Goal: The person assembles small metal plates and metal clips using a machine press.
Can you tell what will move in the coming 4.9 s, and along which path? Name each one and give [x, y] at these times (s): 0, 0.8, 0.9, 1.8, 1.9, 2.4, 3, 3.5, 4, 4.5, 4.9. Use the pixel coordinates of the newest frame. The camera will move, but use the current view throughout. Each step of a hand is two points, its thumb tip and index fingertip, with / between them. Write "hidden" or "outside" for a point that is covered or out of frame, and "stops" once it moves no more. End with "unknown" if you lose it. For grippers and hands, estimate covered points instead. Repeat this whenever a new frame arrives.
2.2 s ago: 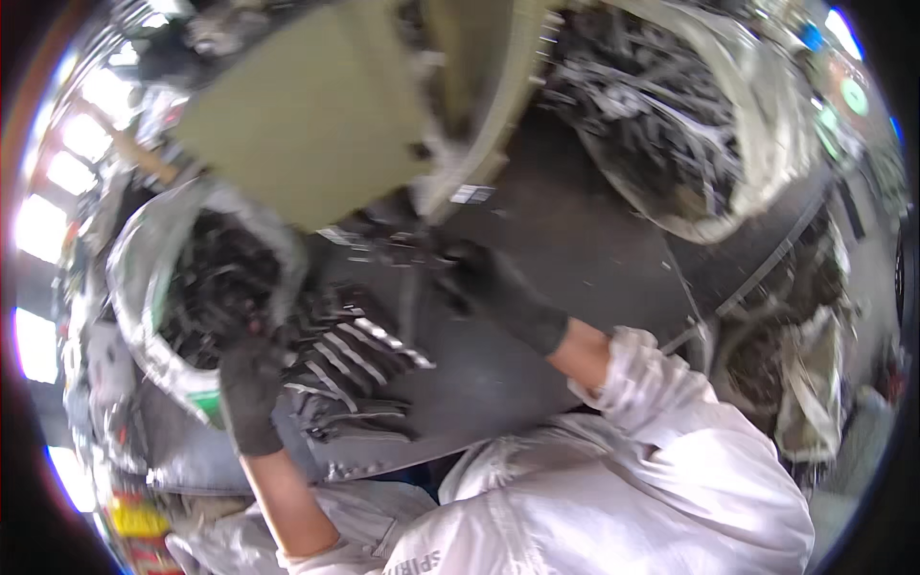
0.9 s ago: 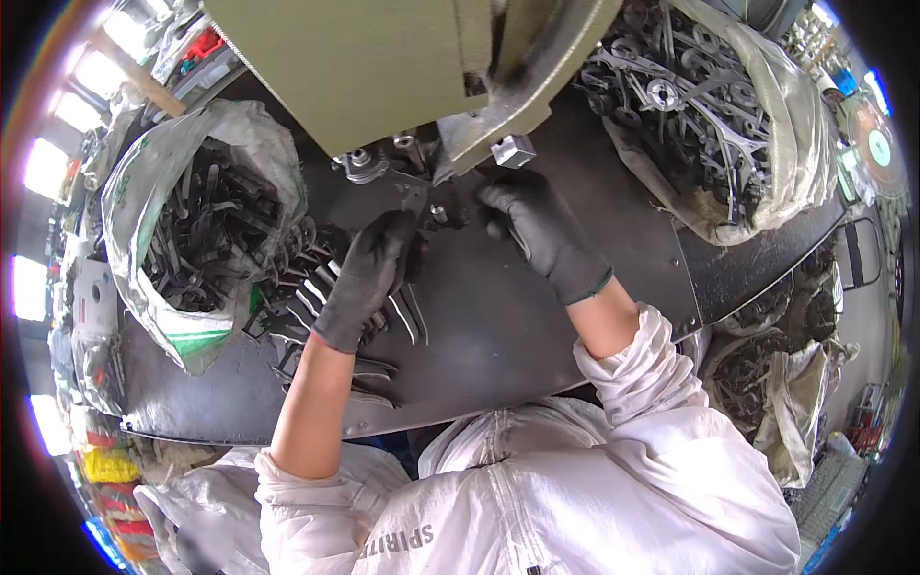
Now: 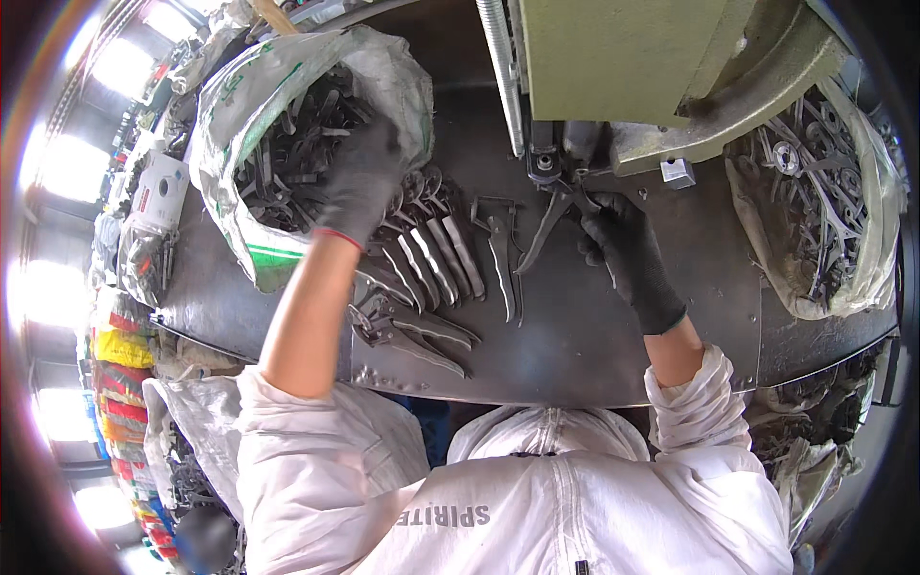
curved metal plier handle: [546, 227] [527, 245] [520, 243] hidden hidden hidden [441, 255] stops
flat metal plier jaw piece: [584, 201] [570, 214] [564, 215] hidden hidden hidden [470, 246] [470, 246] hidden hidden hidden
curved metal plier handle: hidden hidden [379, 172] [517, 195] [528, 191] [530, 205] [535, 232] [533, 248] [469, 276] stops
flat metal plier jaw piece: hidden hidden hidden [719, 169] [658, 185] [566, 202] [568, 197] [563, 216] hidden hidden hidden
curved metal plier handle: hidden hidden hidden hidden hidden hidden hidden [372, 183] [501, 216] [536, 190] [527, 194]
flat metal plier jaw piece: hidden hidden hidden hidden hidden hidden hidden hidden hidden [631, 188] [566, 189]
left hand: [403, 154]/[399, 137] [362, 158]/[357, 138] [404, 181]/[398, 151] [517, 218]/[513, 212] [520, 205]/[522, 205] [532, 220]/[531, 203] [313, 145]/[311, 135] [386, 203]/[396, 203] [506, 225]/[501, 231] [528, 236]/[536, 208] [521, 222]/[526, 209]
right hand: [585, 214]/[580, 204] [571, 232]/[567, 214] [564, 233]/[562, 215] [707, 215]/[712, 172] [664, 210]/[662, 167] [573, 217]/[568, 192] [580, 214]/[575, 193] [576, 229]/[570, 213] [790, 132]/[789, 95] [620, 183]/[612, 178] [567, 202]/[564, 194]

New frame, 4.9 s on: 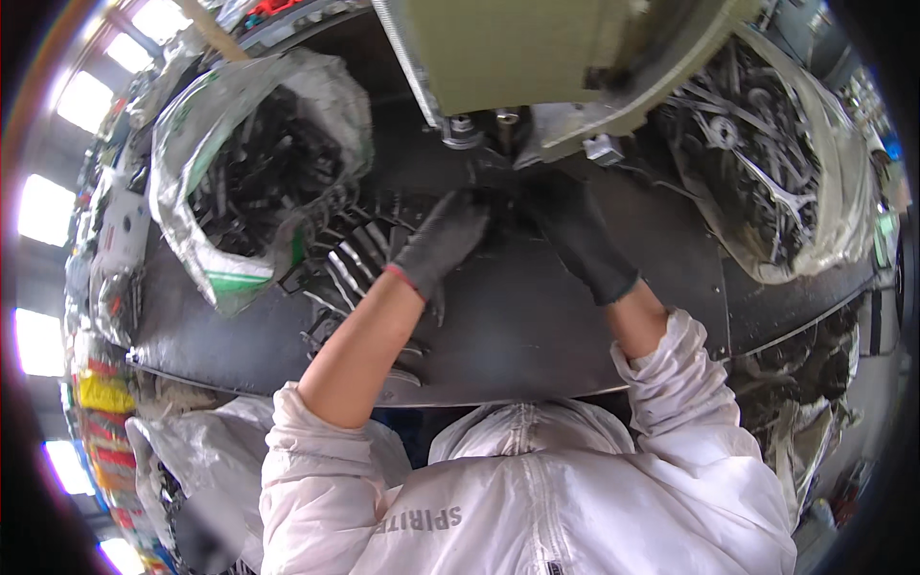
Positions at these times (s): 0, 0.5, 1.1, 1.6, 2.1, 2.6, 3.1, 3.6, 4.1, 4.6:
curved metal plier handle: [482, 194] [491, 225] [500, 250] [465, 279] [465, 279] [465, 279] [465, 279] [465, 279] hidden hidden
flat metal plier jaw piece: [517, 184] [522, 188] [528, 211] [475, 248] [475, 248] [475, 248] [475, 248] [475, 248] hidden hidden
flat metal plier jaw piece: [644, 174] [644, 174] [644, 174] [644, 174] [611, 172] [545, 186] [528, 194] [526, 199] [518, 207] [478, 284]
curved metal plier handle: hidden hidden hidden [286, 159] [486, 198] [503, 191] [492, 222] [489, 226] [501, 230] [455, 302]
left hand: [478, 221]/[482, 208] [271, 175]/[271, 162] [316, 179]/[306, 166] [308, 167]/[292, 156] [450, 220]/[436, 206] [479, 216]/[487, 195] [452, 181]/[440, 182] [348, 139]/[333, 143] [453, 234]/[447, 218] [470, 206]/[474, 221]
right hand: [519, 196]/[516, 189] [527, 194]/[523, 193] [531, 214]/[528, 208] [637, 176]/[635, 145] [624, 183]/[622, 168] [548, 189]/[538, 172] [528, 209]/[524, 191] [528, 214]/[524, 187] [523, 222]/[516, 206] [729, 116]/[710, 91]

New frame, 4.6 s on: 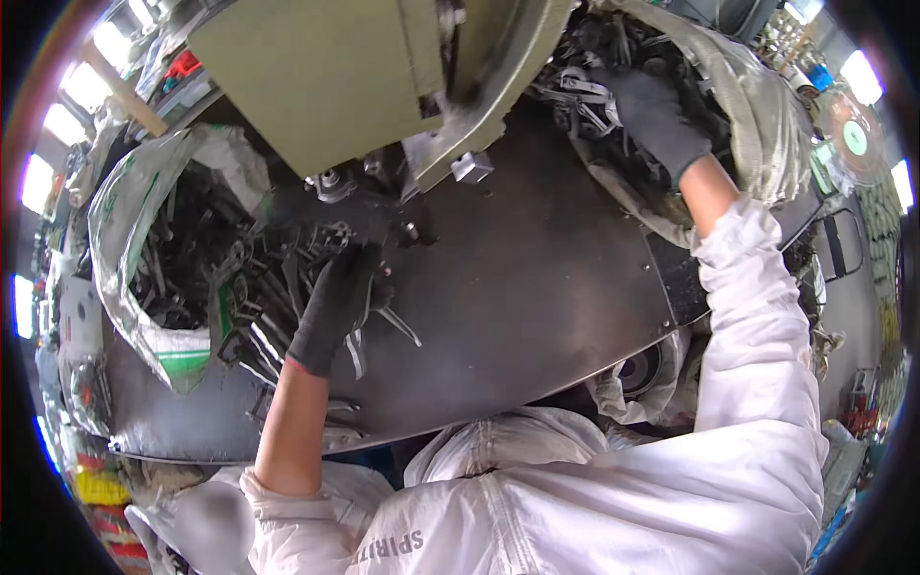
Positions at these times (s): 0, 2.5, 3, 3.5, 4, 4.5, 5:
curved metal plier handle: [368, 252] [352, 296] [333, 317] stops
flat metal plier jaw piece: [598, 83] [379, 253] [364, 295] stops
curved metal plier handle: hidden hidden [345, 256] [376, 234] [371, 273] [368, 267] [383, 279]
flat metal plier jaw piece: hidden [596, 219] [604, 197] [443, 205] [419, 227] [427, 216] [425, 239]
left hand: [371, 248]/[380, 261] [171, 287]/[170, 272] [355, 301]/[362, 295] [379, 265]/[385, 245] [365, 247]/[360, 240] [189, 268]/[187, 264] [204, 263]/[195, 264]
right hand: [621, 91]/[597, 71] [414, 261]/[405, 242] [591, 215]/[605, 196] [452, 214]/[439, 195] [432, 235]/[426, 227] [437, 233]/[429, 219] [431, 252]/[425, 239]

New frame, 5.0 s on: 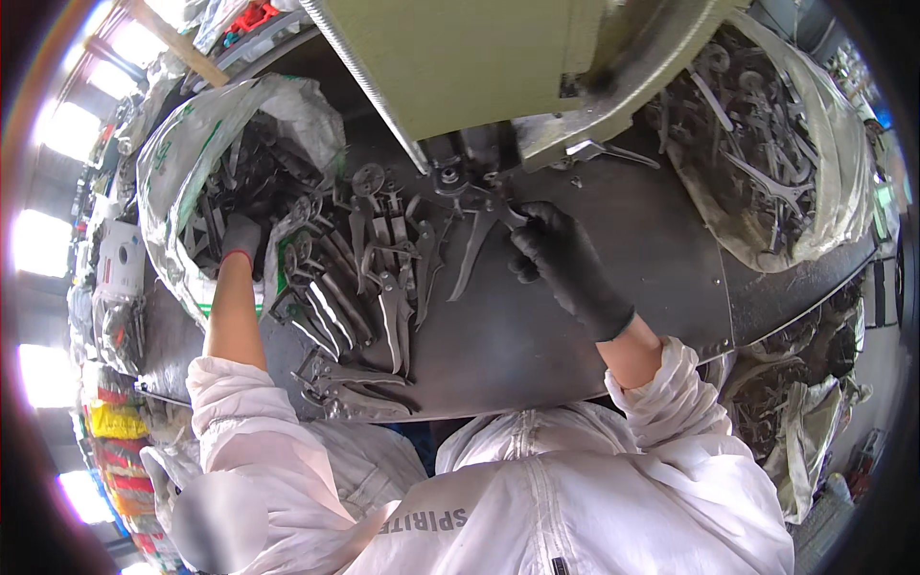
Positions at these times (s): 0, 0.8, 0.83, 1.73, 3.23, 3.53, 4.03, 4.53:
curved metal plier handle: [471, 253] [454, 306] [454, 306] [454, 306] hidden hidden hidden hidden
flat metal plier jaw piece: [509, 216] [450, 267] [450, 267] hidden hidden hidden hidden hidden
flat metal plier jaw piece: [624, 154] [595, 175] [595, 176] [510, 194] hidden hidden hidden hidden
curved metal plier handle: hidden hidden hidden [478, 197] [424, 324] stops
curved metal plier handle: hidden hidden hidden hidden [507, 216] [461, 221] [476, 200] [482, 202]
left hand: [266, 210]/[256, 210] [244, 225]/[236, 225] [244, 222]/[234, 220] [465, 237]/[478, 217] [495, 252]/[496, 238] [446, 264]/[457, 245] [469, 234]/[480, 217] [475, 226]/[484, 204]
right hand: [517, 231]/[511, 217] [593, 165]/[590, 141] [590, 173]/[588, 150] [515, 205]/[501, 192] [520, 219]/[518, 197] [580, 131]/[587, 123] [520, 210]/[516, 190] [514, 206]/[507, 180]

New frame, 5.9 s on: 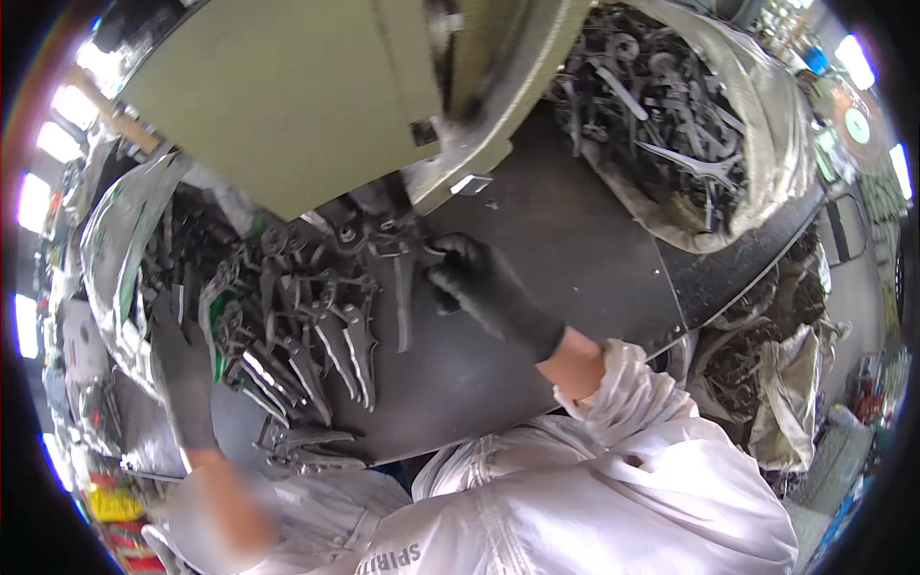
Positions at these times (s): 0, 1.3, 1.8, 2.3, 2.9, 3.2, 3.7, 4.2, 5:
curved metal plier handle: [404, 299] hidden hidden [360, 340] [360, 340] hidden hidden hidden hidden
flat metal plier jaw piece: [430, 254] hidden hidden [362, 310] hidden hidden hidden hidden hidden
curved metal plier handle: [184, 292] [393, 238] [381, 260] [374, 299] [417, 298] [385, 265] [366, 370] stops
flat metal plier jaw piece: hidden [418, 231] [401, 246] [404, 251] [432, 253] [418, 244] hidden hidden [367, 334]
curved metal plier handle: hidden hidden hidden hidden [187, 300] [461, 293] [362, 261] [390, 252] [385, 293]
flat metal plier jaw piece: hidden hidden hidden hidden hidden hidden [587, 84] [427, 227] [434, 229]
left hand: [194, 318]/[181, 290] [381, 277]/[390, 248] [386, 279]/[382, 264] [189, 280]/[183, 273] [183, 309]/[178, 278] [426, 335]/[433, 280] [368, 288]/[364, 271] [389, 271]/[397, 252] [181, 293]/[175, 299]
right hand: [436, 273]/[430, 256] [426, 232]/[414, 218] [424, 240]/[416, 226] [434, 243]/[421, 236] [432, 255]/[427, 261] [431, 255]/[426, 247] [598, 88]/[584, 64] [436, 234]/[425, 226] [436, 244]/[426, 228]

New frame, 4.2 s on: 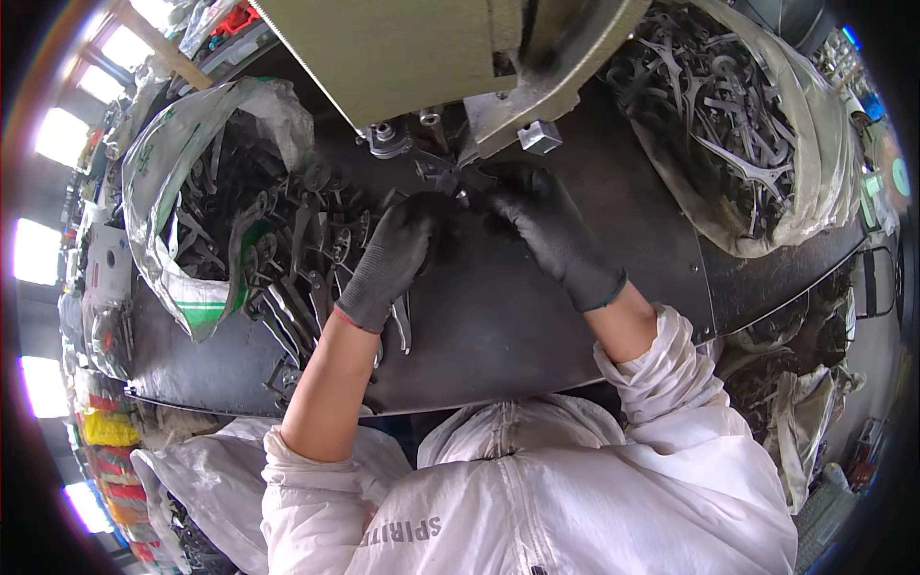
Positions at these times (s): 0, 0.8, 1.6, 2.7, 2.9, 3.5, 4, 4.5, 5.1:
curved metal plier handle: [443, 190] [435, 222] [476, 242] [407, 298] stops
flat metal plier jaw piece: [479, 181] [485, 185] [491, 205] hidden hidden hidden hidden hidden hidden
curved metal plier handle: hidden hidden [315, 214] [422, 198] [434, 192] [440, 196] [454, 228] [476, 241] [396, 229]
flat metal plier jaw piece: hidden hidden hidden [574, 164] [537, 165] [472, 183] [485, 190] [495, 201] [443, 201]
left hand: [435, 219]/[445, 203] [217, 225]/[210, 231] [338, 249]/[328, 240] [425, 210]/[432, 213] [432, 219]/[433, 204] [435, 228]/[436, 209] [245, 207]/[240, 201] [219, 220]/[218, 219] [228, 222]/[228, 217]
right hand: [487, 188]/[476, 181] [485, 198]/[477, 183] [491, 217]/[484, 207] [584, 191]/[574, 178] [528, 181]/[519, 161] [481, 196]/[470, 181] [498, 199]/[489, 189] [494, 211]/[487, 206] [456, 216]/[452, 198]

